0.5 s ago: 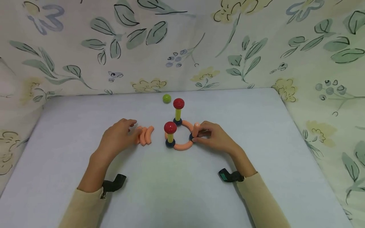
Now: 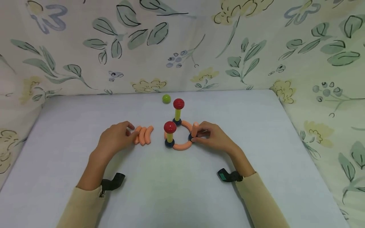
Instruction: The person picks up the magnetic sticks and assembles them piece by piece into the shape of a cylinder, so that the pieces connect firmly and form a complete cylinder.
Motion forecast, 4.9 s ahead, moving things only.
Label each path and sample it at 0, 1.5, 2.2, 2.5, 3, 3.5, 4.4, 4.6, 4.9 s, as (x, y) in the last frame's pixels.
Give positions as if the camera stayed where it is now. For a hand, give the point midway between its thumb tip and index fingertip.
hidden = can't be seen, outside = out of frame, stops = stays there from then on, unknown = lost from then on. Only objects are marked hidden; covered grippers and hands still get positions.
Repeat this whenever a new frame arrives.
curved orange magnetic stick: (137, 134) (120, 117) (151, 98) (159, 101) (164, 110) (166, 111) stops
left hand: (134, 133) (123, 114) (154, 96) (162, 97) (166, 108) (168, 107) (170, 119) (173, 121) (177, 122)

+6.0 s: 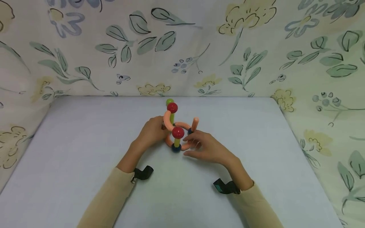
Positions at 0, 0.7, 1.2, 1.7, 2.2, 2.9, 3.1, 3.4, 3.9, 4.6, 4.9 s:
curved orange magnetic stick: (168, 121) (167, 121) (167, 123) (168, 127) (176, 129) (179, 130) stops
left hand: (167, 130) (171, 127) (169, 128) (165, 133) (165, 137) (167, 138) stops
right hand: (185, 149) (176, 149) (178, 149) (182, 146) (188, 142) (197, 134) (197, 123) (190, 115) (183, 103) (169, 103) (169, 105)

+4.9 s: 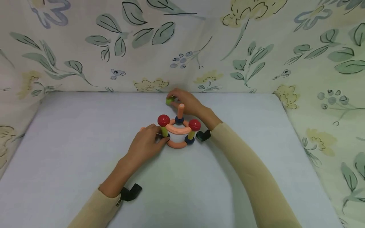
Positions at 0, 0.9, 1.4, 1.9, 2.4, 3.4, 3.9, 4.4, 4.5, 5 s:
green magnetic ball: (169, 101) (185, 102) (191, 97) (188, 99) (184, 102) stops
right hand: (167, 102) (183, 103) (191, 98) (188, 101) (185, 103) (190, 100) (202, 109) (196, 139) (194, 140) (192, 136)

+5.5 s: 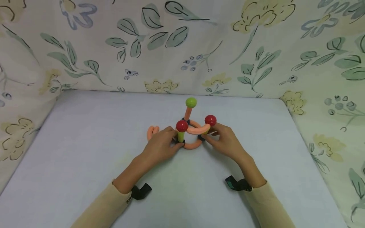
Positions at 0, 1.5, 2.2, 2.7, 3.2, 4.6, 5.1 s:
curved orange magnetic stick: (199, 130) (206, 130) (210, 133) (212, 131) (216, 119) (214, 110) (214, 110)
green magnetic ball: (191, 103) (188, 105) (187, 110) (186, 112) (184, 113) (186, 117) (185, 117)
left hand: (181, 144) (182, 146) (179, 127) (184, 128) (182, 130) (183, 135) (182, 136)
right hand: (203, 132) (186, 147) (188, 150) (193, 152) (200, 146) (205, 138) (204, 138)

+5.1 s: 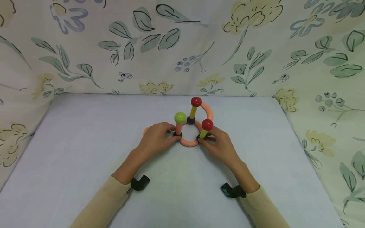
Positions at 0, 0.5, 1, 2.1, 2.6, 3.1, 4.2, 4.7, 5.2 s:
curved orange magnetic stick: (145, 131) (146, 135) (147, 138) (143, 131) (144, 119) (169, 103) (183, 103) stops
left hand: (178, 136) (155, 120) (145, 129) (143, 132) (145, 120) (170, 102) (182, 100) (184, 102) (175, 108)

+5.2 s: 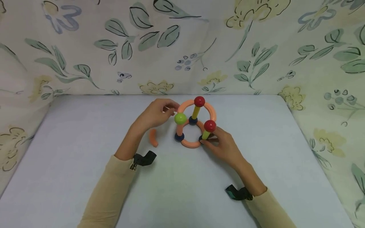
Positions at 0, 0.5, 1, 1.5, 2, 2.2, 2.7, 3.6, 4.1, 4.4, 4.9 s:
magnetic ring structure with upright sticks and red balls: (193, 130) (193, 130) (193, 130) (193, 130) (190, 129) (188, 130) (186, 130) (185, 130) (186, 128) stops
curved orange magnetic stick: (212, 110) (212, 110) (212, 110) (211, 110) (210, 115) (208, 119) (202, 128) (201, 128) (197, 127) stops
green magnetic ball: (180, 118) (180, 118) (180, 118) (180, 118) (176, 113) (175, 110) (174, 108) (174, 108) (178, 103) stops
curved orange magnetic stick: (185, 104) (185, 104) (184, 105) (185, 104) (186, 102) (188, 102) (189, 104) (189, 105) (193, 102) stops
left hand: (176, 109) (176, 128) (180, 138) (180, 138) (176, 133) (174, 129) (177, 144) (185, 151) (180, 147) stops
right hand: (202, 138) (203, 138) (202, 139) (203, 141) (198, 146) (194, 149) (188, 152) (197, 128) stops

